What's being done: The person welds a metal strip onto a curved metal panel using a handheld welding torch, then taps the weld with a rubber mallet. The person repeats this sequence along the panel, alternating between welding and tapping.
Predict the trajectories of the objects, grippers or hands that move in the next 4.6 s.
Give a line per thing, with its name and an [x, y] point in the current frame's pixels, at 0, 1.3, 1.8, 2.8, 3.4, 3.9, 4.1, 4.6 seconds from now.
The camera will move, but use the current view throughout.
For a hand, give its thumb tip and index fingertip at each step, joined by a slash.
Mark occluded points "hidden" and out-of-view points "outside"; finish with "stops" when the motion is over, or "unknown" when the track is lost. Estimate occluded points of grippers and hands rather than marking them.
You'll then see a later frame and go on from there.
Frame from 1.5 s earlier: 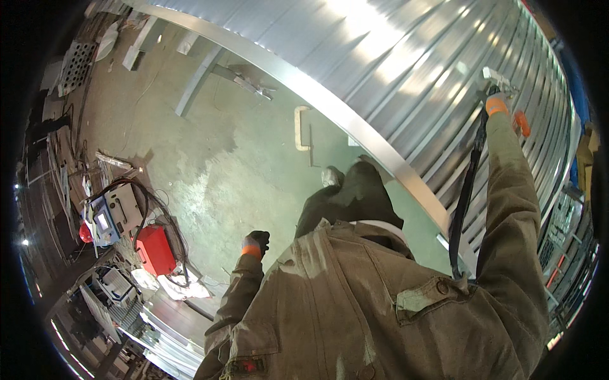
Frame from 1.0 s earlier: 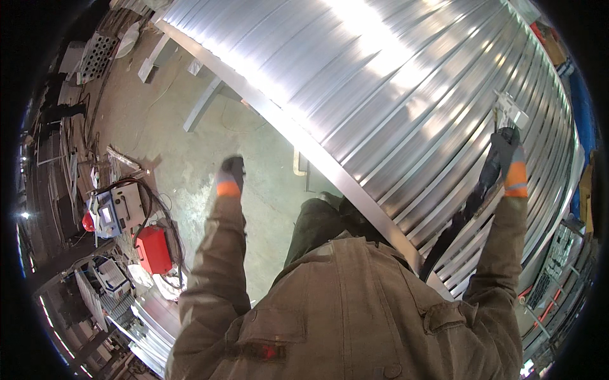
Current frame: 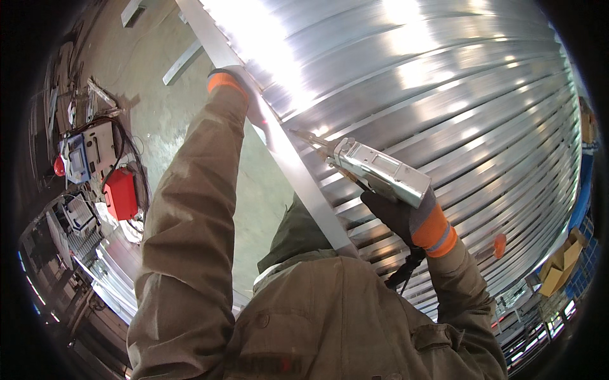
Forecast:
silver handheld welding torch: [377, 171] [363, 163] [365, 163] [367, 170] [362, 159] [411, 202] [408, 219] [392, 204]
left hand: [237, 64]/[240, 70] [247, 83]/[241, 79] [245, 99]/[240, 86] [241, 77]/[237, 72] [243, 75]/[238, 74] [238, 54]/[241, 51] [328, 115]/[322, 108] [336, 145]/[323, 133]
right hand: [369, 199]/[366, 173] [363, 192]/[356, 178] [375, 172]/[363, 170] [363, 195]/[361, 176] [359, 188]/[354, 163] [406, 238]/[402, 197] [398, 243]/[399, 219] [387, 227]/[381, 204]

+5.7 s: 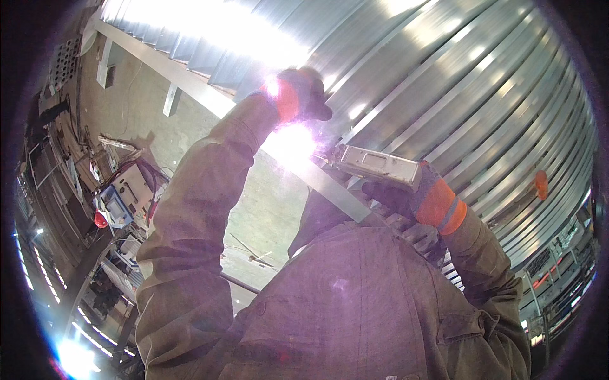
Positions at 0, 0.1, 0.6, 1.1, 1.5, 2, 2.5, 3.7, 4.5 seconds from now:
silver handheld welding torch: [375, 166] [375, 167] [373, 166] [377, 168] [378, 169] [376, 162] [420, 186] [401, 183] [401, 188]
left hand: [319, 111]/[304, 109] [316, 109]/[301, 108] [316, 110]/[303, 110] [328, 107]/[308, 110] [324, 115]/[311, 108] [327, 112]/[307, 112] [345, 122]/[330, 121] [349, 138]/[336, 130] [344, 131]/[331, 125]
right hand: [403, 174]/[370, 167] [413, 160]/[371, 172] [415, 156]/[369, 165] [380, 191]/[371, 176] [383, 193]/[375, 178] [381, 191]/[376, 172] [416, 220]/[408, 185] [400, 211]/[393, 189] [401, 212]/[389, 189]

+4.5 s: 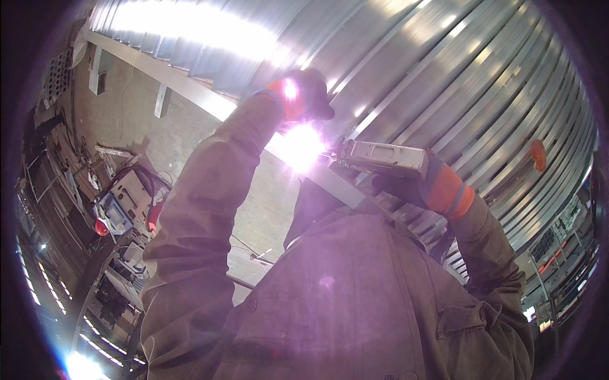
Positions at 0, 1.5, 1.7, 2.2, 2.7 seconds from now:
silver handheld welding torch: [382, 158] [386, 161] [384, 159] [381, 151] [432, 191]
left hand: [323, 111]/[311, 106] [327, 112]/[314, 106] [328, 113]/[316, 106] [326, 109]/[317, 104] [363, 133]/[348, 127]
right hand: [383, 183]/[369, 160] [387, 181]/[366, 157] [384, 184]/[370, 162] [388, 181]/[381, 159] [432, 220]/[420, 189]

